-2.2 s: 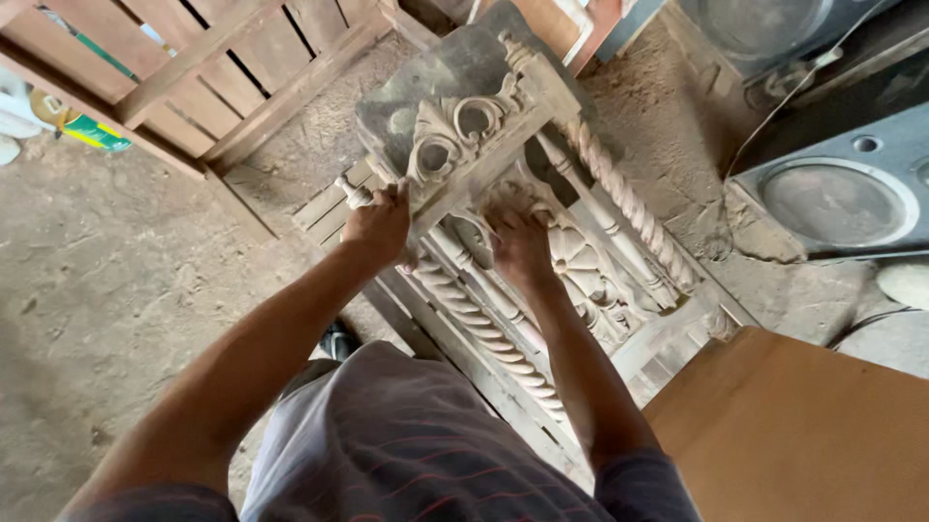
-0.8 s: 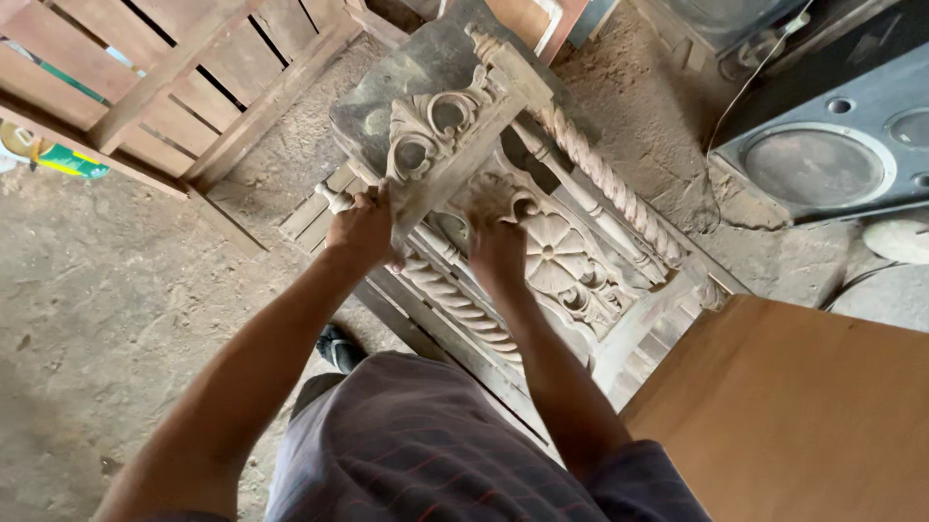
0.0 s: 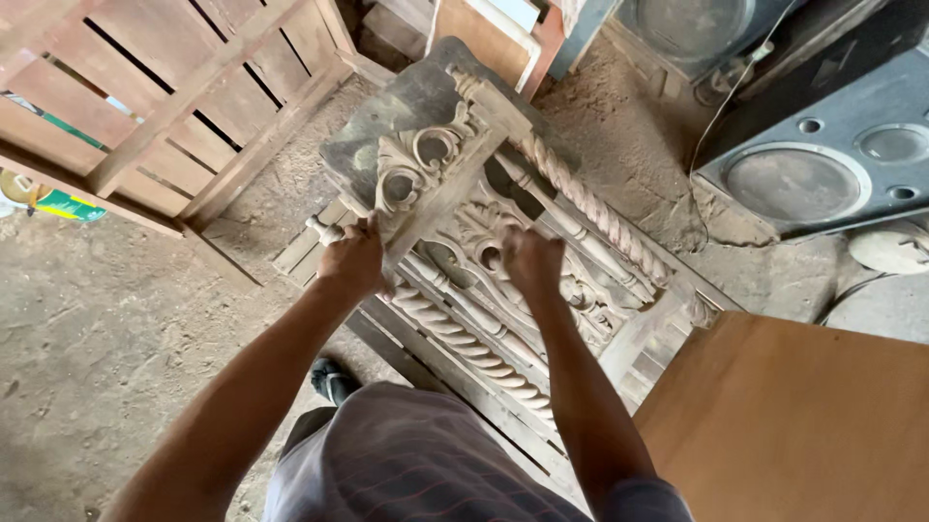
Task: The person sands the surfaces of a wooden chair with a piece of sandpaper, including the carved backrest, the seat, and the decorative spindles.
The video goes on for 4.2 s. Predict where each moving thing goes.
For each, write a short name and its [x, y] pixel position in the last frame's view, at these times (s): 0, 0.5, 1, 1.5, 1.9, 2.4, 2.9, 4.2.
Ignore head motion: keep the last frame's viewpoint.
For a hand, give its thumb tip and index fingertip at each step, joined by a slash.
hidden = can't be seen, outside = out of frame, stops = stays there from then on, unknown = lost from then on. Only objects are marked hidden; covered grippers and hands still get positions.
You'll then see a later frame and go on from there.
folded brown sandpaper: [523, 235] [496, 212] [516, 209] [476, 214] [493, 158] [419, 235] [456, 300] [513, 251]
small pale sandpaper piece: [332, 233] [336, 240] [337, 241] [331, 246] [336, 250] [326, 257] [436, 305] [408, 169]
left hand: [393, 299]/[368, 210] [397, 308]/[371, 215] [398, 308]/[374, 218] [390, 308]/[367, 224] [394, 314]/[372, 229] [393, 317]/[363, 232] [462, 315]/[460, 327] [418, 192]/[405, 155]
right hand: [509, 226]/[512, 229] [505, 214]/[511, 223] [514, 218]/[518, 215] [475, 225]/[481, 227] [486, 167]/[490, 168] [412, 239]/[425, 222] [476, 292]/[467, 302] [502, 254]/[528, 253]

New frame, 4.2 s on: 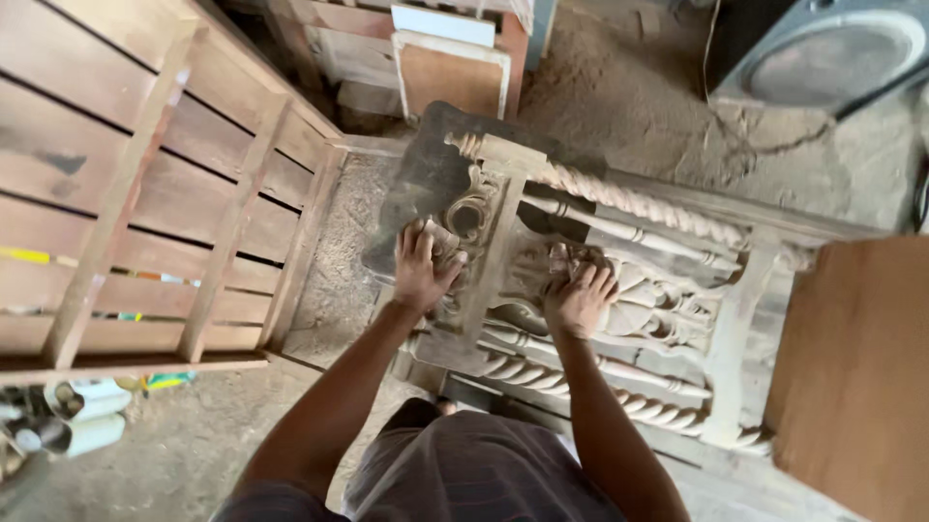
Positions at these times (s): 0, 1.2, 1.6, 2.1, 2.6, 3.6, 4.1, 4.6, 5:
small pale sandpaper piece: [440, 241] [471, 202] [452, 210] [443, 218] [454, 226] [455, 254] [447, 191] [456, 209] [465, 191]
left hand: [458, 257]/[432, 230] [469, 207]/[464, 204] [451, 212]/[447, 209] [443, 224]/[446, 216] [450, 224]/[456, 224] [470, 247]/[468, 244] [454, 194]/[452, 194] [465, 208]/[464, 207] [472, 188]/[467, 183]

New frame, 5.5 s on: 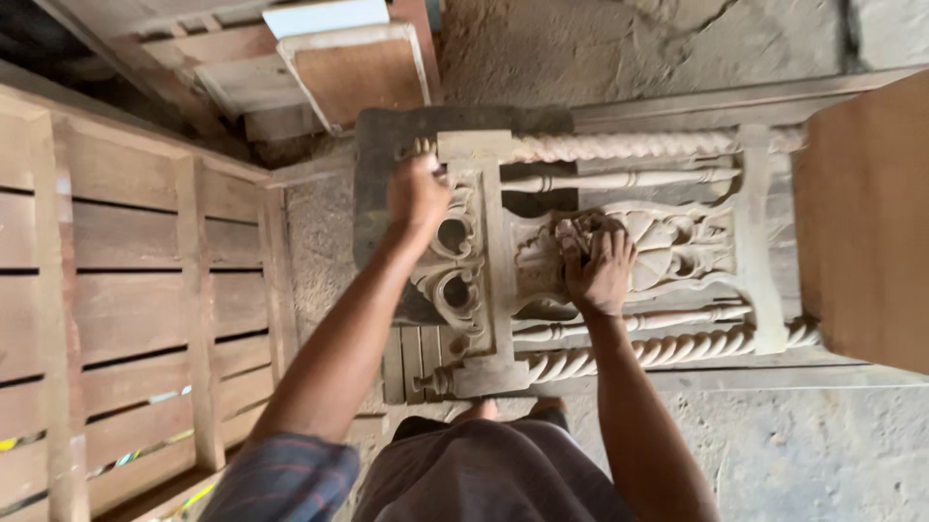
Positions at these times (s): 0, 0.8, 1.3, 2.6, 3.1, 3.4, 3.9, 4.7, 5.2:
folded brown sandpaper: [578, 235] [494, 302] [604, 319] [492, 154] [533, 161] [525, 168] [518, 163] [507, 159] [474, 173]
small pale sandpaper piece: [437, 170] [463, 297] [545, 331] [436, 294] [439, 284] [428, 281] [431, 279] [421, 277] [429, 282]
left hand: [442, 171]/[435, 164] [475, 288]/[481, 278] [570, 324]/[569, 325] [529, 305]/[447, 257] [527, 296]/[449, 257] [518, 287]/[442, 253] [522, 292]/[451, 256] [518, 289]/[445, 246] [521, 291]/[444, 250]
right hand: [569, 239]/[593, 226] [519, 359]/[520, 308] [601, 328]/[583, 325] [492, 170]/[496, 162] [520, 169]/[518, 169] [514, 180]/[506, 172] [505, 174]/[497, 170] [491, 175]/[503, 156] [465, 173]/[469, 154]

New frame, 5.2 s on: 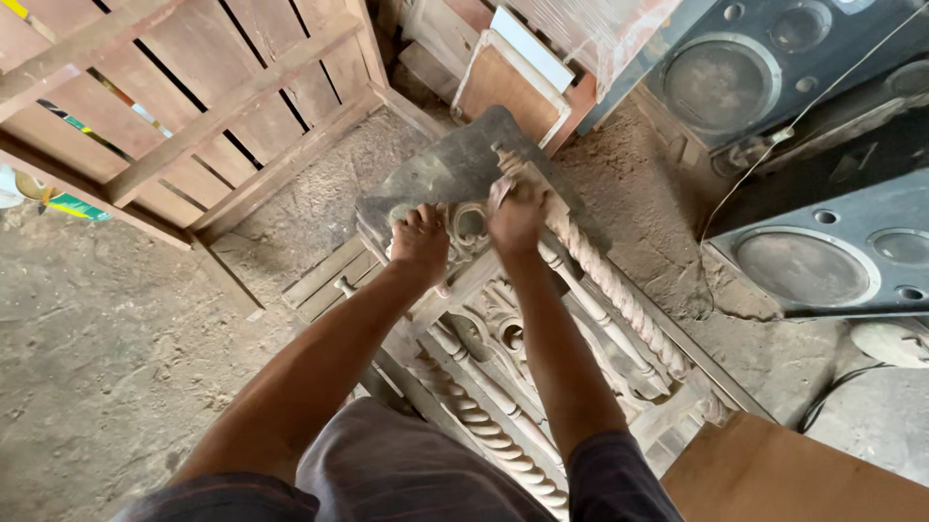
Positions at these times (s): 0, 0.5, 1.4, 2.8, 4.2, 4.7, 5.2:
folded brown sandpaper: [505, 191] [504, 199] [584, 268] [533, 236] outside outside outside
small pale sandpaper piece: [402, 213] [403, 215] [406, 202] [402, 205] hidden [374, 503] [402, 487]
left hand: [446, 288]/[434, 207] [438, 281]/[433, 201] [443, 272]/[434, 181] [442, 285]/[428, 190] [348, 338]/[342, 328] [395, 478]/[397, 435] [428, 445]/[419, 445]
right hand: [501, 184]/[516, 179] [488, 201]/[506, 180] [573, 263]/[580, 245] [539, 230]/[540, 235] outside outside outside

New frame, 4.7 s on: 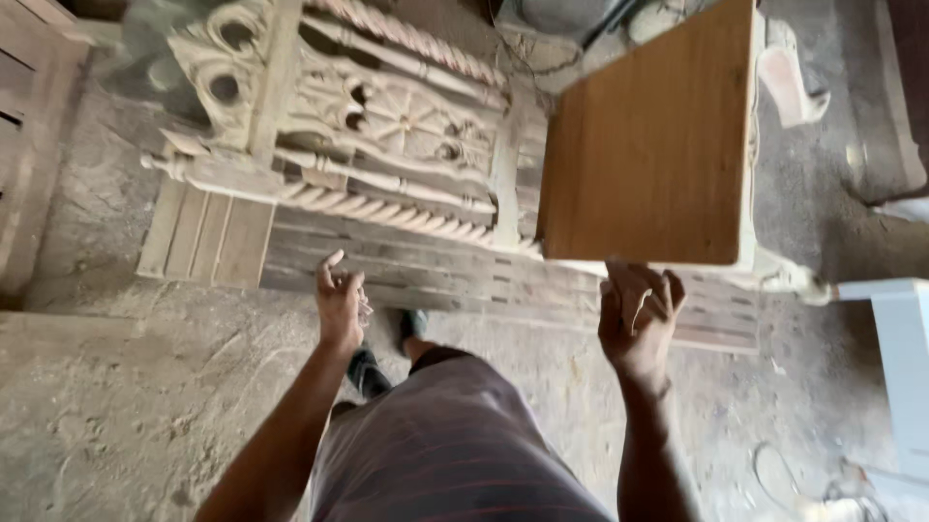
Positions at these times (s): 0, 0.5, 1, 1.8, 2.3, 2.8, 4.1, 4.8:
carved wooden chair: [457, 142] [457, 142] [457, 142] [547, 84] [571, 75] [596, 65] [611, 6] [618, 46]
folded brown sandpaper: [633, 294] [723, 218] [707, 144] [814, 168] [728, 192] [731, 211] [599, 54] [576, 89]
small pale sandpaper piece: [361, 307] [378, 293] [362, 254] [503, 103] [613, 11] outside [642, 27] [630, 24]
left hand: [361, 275]/[340, 254] [370, 245]/[367, 257] [342, 206]/[335, 222] [511, 35]/[505, 25] outside outside [668, 11]/outside [645, 25]/outside
right hand: [608, 280]/[609, 262] [699, 212]/[703, 199] [695, 140]/[693, 135] [830, 159]/[805, 163] [722, 189]/[712, 182] [718, 206]/[719, 192] [601, 73]/[600, 49] [572, 120]/[569, 94]

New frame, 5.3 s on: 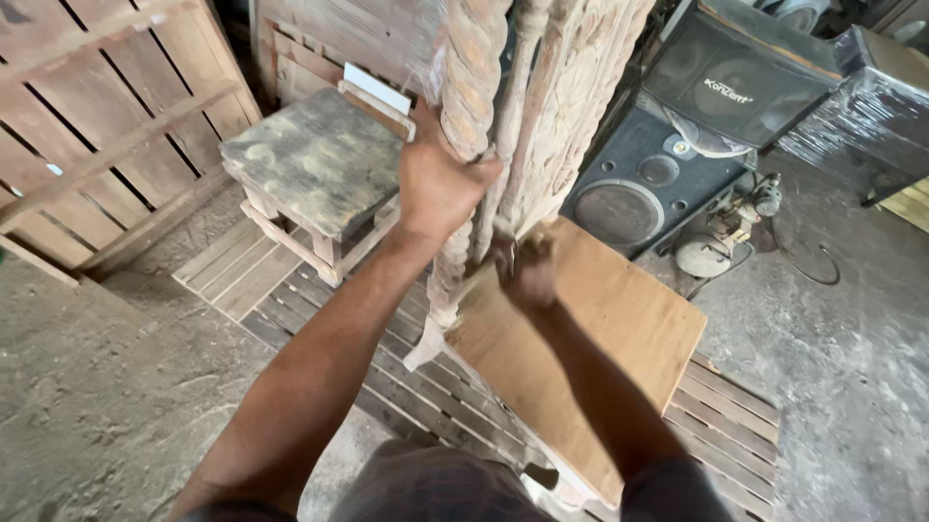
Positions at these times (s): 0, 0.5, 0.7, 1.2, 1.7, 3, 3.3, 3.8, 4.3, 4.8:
carved wooden chair: [530, 203] [532, 216] [536, 200] [534, 207] [532, 221] [522, 225] [520, 227] [525, 223] [536, 224] [532, 219]
folded brown sandpaper: [511, 255] [517, 269] [505, 236] [482, 308] [475, 362] [457, 287] [493, 316] [454, 276] [478, 292] [470, 289]
small pale sandpaper piece: [479, 154] [478, 161] [469, 165] [461, 159] [449, 359] [459, 100] [466, 103] [478, 107] stops
left hand: [491, 154]/[435, 96] [493, 156]/[442, 114] [487, 156]/[453, 115] [466, 166]/[435, 117] [458, 366]/[458, 370] [495, 92]/[446, 62] [495, 87]/[458, 104] [498, 92]/[463, 96] [498, 95]/[446, 46] [492, 97]/[451, 51]
right hand: [489, 259]/[488, 244] [502, 265]/[495, 255] [513, 249]/[510, 232] [491, 318]/[486, 319] [500, 377]/[489, 358] [467, 294]/[462, 295] [480, 316]/[497, 306] [453, 277]/[457, 270] [481, 281]/[487, 278] [478, 262]/[469, 282]

